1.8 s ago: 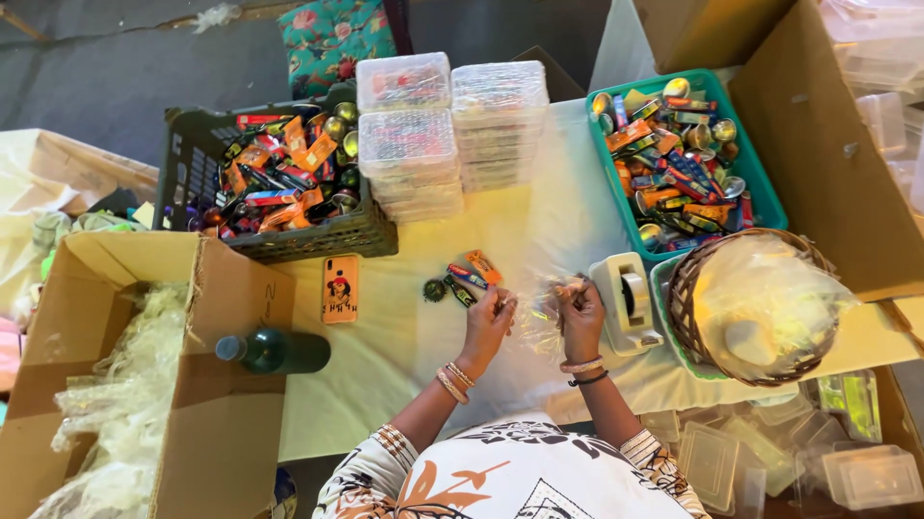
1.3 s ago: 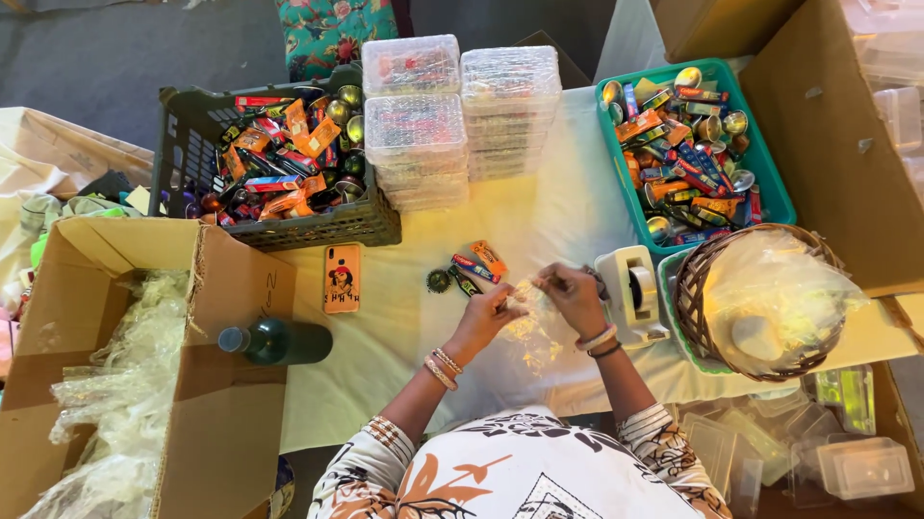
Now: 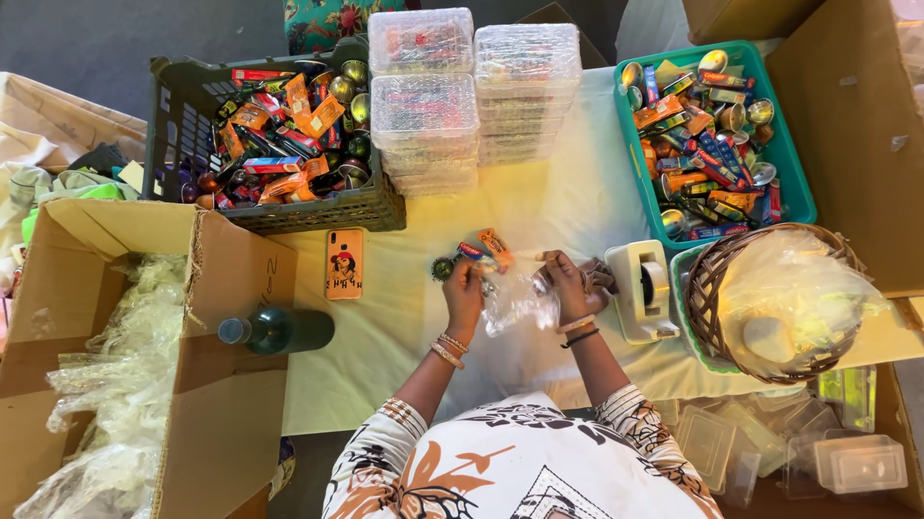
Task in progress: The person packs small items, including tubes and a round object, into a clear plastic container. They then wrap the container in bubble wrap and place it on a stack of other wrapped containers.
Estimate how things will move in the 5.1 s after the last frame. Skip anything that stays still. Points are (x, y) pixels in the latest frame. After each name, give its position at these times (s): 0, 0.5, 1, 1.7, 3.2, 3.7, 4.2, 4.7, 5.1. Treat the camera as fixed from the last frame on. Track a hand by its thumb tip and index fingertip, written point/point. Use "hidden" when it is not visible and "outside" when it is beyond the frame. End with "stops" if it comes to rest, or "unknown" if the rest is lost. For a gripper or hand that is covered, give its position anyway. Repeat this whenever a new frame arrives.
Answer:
small clear plastic bag: (514, 296) (496, 283) (496, 317) (483, 331) (484, 314) (482, 313) (479, 308) stops
black and yellow tube: (473, 275) (473, 275) (473, 275) (473, 275) (518, 280) (512, 286) (492, 296) (471, 317) (465, 316)
left hand: (479, 263)/(484, 270) (454, 266)/(456, 270) (490, 285)/(485, 274) (461, 306)/(460, 301) (457, 298)/(456, 298) (455, 295)/(455, 300) (457, 295)/(457, 298) (460, 293)/(458, 293) (462, 284)/(459, 282)
right hand: (548, 255)/(540, 262) (527, 289)/(527, 274) (512, 297)/(508, 285) (502, 315)/(502, 303) (523, 287)/(550, 265) (524, 289)/(541, 273) (513, 294)/(524, 278) (507, 308)/(500, 304) (486, 316)/(491, 305)

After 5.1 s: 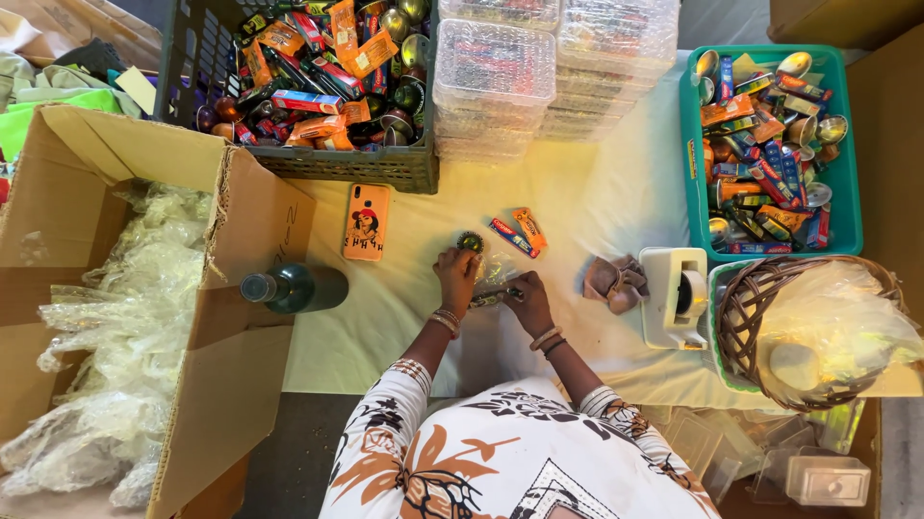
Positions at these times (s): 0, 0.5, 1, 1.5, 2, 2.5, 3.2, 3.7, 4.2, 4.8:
blue and red tube: (513, 236) (513, 236) (513, 236) (513, 236) (513, 236) (512, 235) (553, 283) (494, 285) stops
orange sachet: (530, 228) (530, 228) (530, 228) (530, 228) (530, 228) (530, 228) (530, 228) (530, 228) (530, 228) (512, 217)
left hand: (478, 258)/(476, 255) (454, 276)/(448, 262) (471, 283)/(467, 267) (467, 280)/(469, 263) (470, 287)/(471, 261) (478, 296)/(464, 263) (477, 312)/(460, 275) (477, 313)/(457, 274) (478, 313)/(459, 276) (476, 314)/(467, 280)
right hand: (498, 296)/(505, 285) (509, 288)/(521, 281) (512, 286)/(519, 266) (494, 304)/(489, 270) (514, 287)/(514, 264) (523, 256)/(527, 238) (574, 293)/(572, 276) (524, 290)/(515, 274) (509, 286)/(525, 261) (525, 221)/(533, 204)

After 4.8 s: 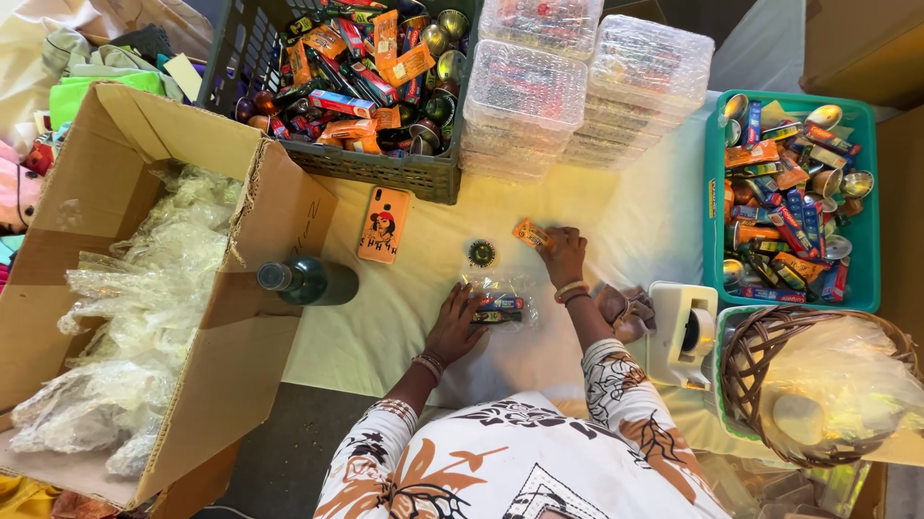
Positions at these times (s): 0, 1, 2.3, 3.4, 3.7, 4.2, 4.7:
orange sachet: (531, 235) (541, 297) (479, 287) stops
round dark green capsule: (481, 252) (481, 252) (481, 252) (514, 239) (552, 284) (529, 281) (517, 283)
right hand: (543, 240)/(553, 224) (553, 296)/(560, 289) (506, 292)/(518, 262) (502, 247)/(511, 226) (541, 293)/(550, 272) (528, 285)/(528, 267) (523, 284)/(527, 271)

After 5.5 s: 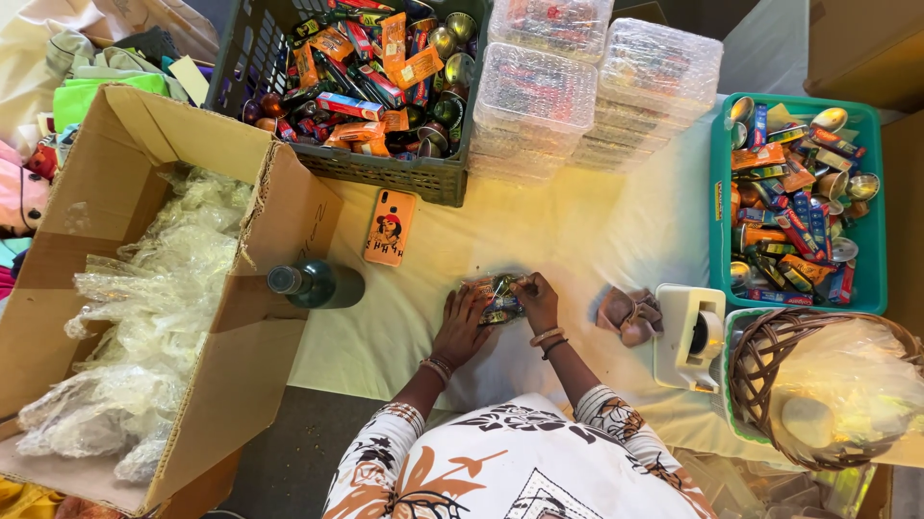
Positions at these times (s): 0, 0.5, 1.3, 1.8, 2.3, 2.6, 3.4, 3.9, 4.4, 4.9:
small clear plastic bag: (494, 298) (496, 297) (498, 292) (499, 295) (520, 307) (517, 319) stops
black and yellow tube: (497, 316) (498, 316) hidden hidden (520, 321) (509, 335) stops
blue and red tube: (502, 303) (503, 303) hidden hidden (525, 313) (511, 325) stops
orange sachet: (479, 288) (477, 288) (472, 289) (472, 290) (487, 302) (496, 310) stops
round dark green capsule: (505, 284) (503, 284) hidden hidden (520, 293) (527, 305) stops
left hand: (492, 327)/(482, 294) (496, 323)/(486, 291) (520, 316)/(519, 285) (520, 317)/(520, 283) (511, 307)/(511, 273) (513, 362)/(522, 333) (470, 366)/(480, 353) (537, 348)/(552, 342) (554, 336)/(568, 330) (572, 332)/(580, 329)
right hand: (513, 285)/(521, 286) (509, 293)/(520, 284) (525, 296)/(528, 293) (528, 292)/(535, 289) (567, 322)/(572, 318) (571, 347)/(573, 341) (604, 398)/(608, 392) (889, 407)/(900, 411) outside outside

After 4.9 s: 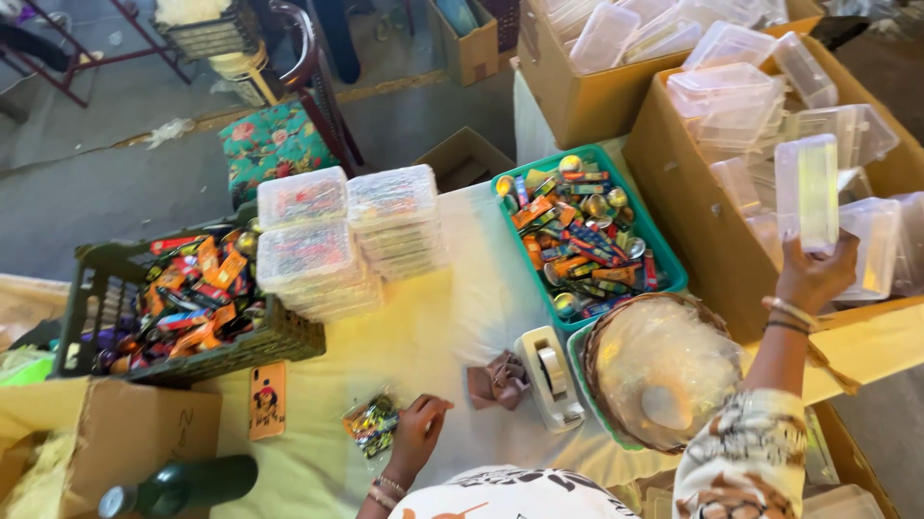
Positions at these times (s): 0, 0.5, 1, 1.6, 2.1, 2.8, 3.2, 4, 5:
clear hinged plastic container: (807, 195) (435, 359) (404, 402) (386, 415) (418, 417) (396, 404) (409, 404) (430, 416) (379, 404)
crumpled brown cloth: (497, 381) (497, 381) (515, 356) (371, 411) (421, 387) (470, 412) stops
left hand: (442, 410)/(448, 404) (438, 379)/(431, 354) (396, 414)/(393, 390) (409, 412)/(405, 389) (406, 408)/(418, 392) (381, 399)/(381, 382) (392, 401)/(389, 383) (436, 416)/(415, 378) (353, 419)/(368, 405)
right hand: (766, 249)/(810, 234) (478, 415)/(476, 382) (514, 357)/(522, 354) (381, 398)/(373, 367) (459, 360)/(443, 342) (471, 381)/(472, 364) (447, 377)/(451, 374) (451, 390)/(435, 359) (474, 357)/(453, 347)

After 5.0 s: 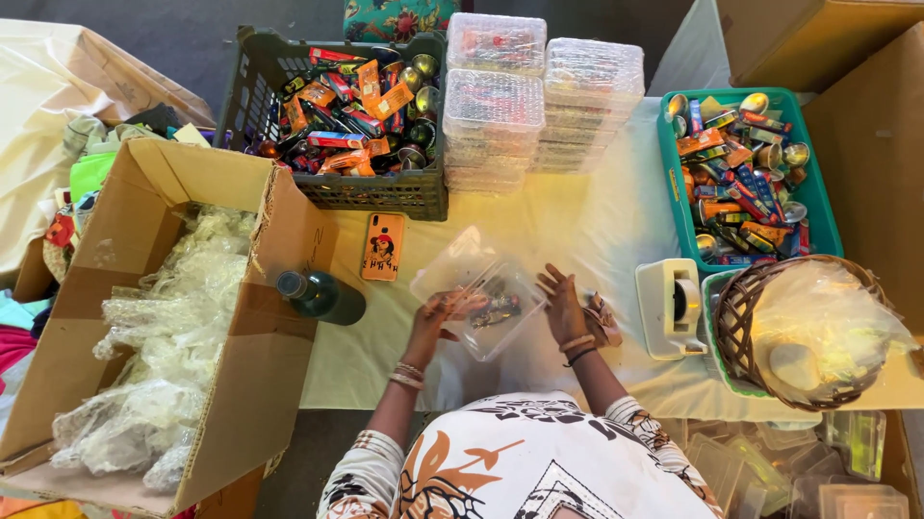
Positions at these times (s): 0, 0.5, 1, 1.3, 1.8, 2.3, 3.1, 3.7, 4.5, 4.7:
small clear plastic bag: (489, 303) (485, 296) (554, 272) (575, 276) (501, 292) stops
black and yellow tube: (494, 316) (492, 315) (555, 294) (579, 300) (505, 309) stops
blue and red tube: (494, 307) (493, 305) (555, 284) (578, 290) (506, 298) stops
orange sachet: (474, 301) (470, 294) (542, 263) (558, 269) (485, 283) hidden hidden (489, 288) stops
round dark green capsule: (494, 287) (490, 284) (564, 270) (583, 276) (507, 282) (505, 283) (504, 286) (513, 285) stops
clear hinged plastic container: (479, 293) (440, 317) (479, 301) (505, 277) (495, 277) (495, 277) (495, 277) (500, 279) (505, 291) (505, 290)
left hand: (447, 300)/(458, 293) (406, 319)/(416, 316) (443, 293)/(443, 291) (477, 276)/(458, 257) (483, 314)/(473, 278) (499, 317)/(490, 278) (498, 317)/(492, 295) (460, 251)/(454, 237) (483, 329)/(503, 314) (482, 330)/(503, 315)
right hand: (576, 277)/(548, 263) (509, 282)/(516, 269) (585, 274)/(589, 272) (608, 275)/(611, 273) (529, 269)/(534, 269) (527, 277)/(523, 260) (511, 305)/(510, 281) (547, 309)/(554, 291) (537, 325)/(534, 308) (535, 323)/(534, 309)

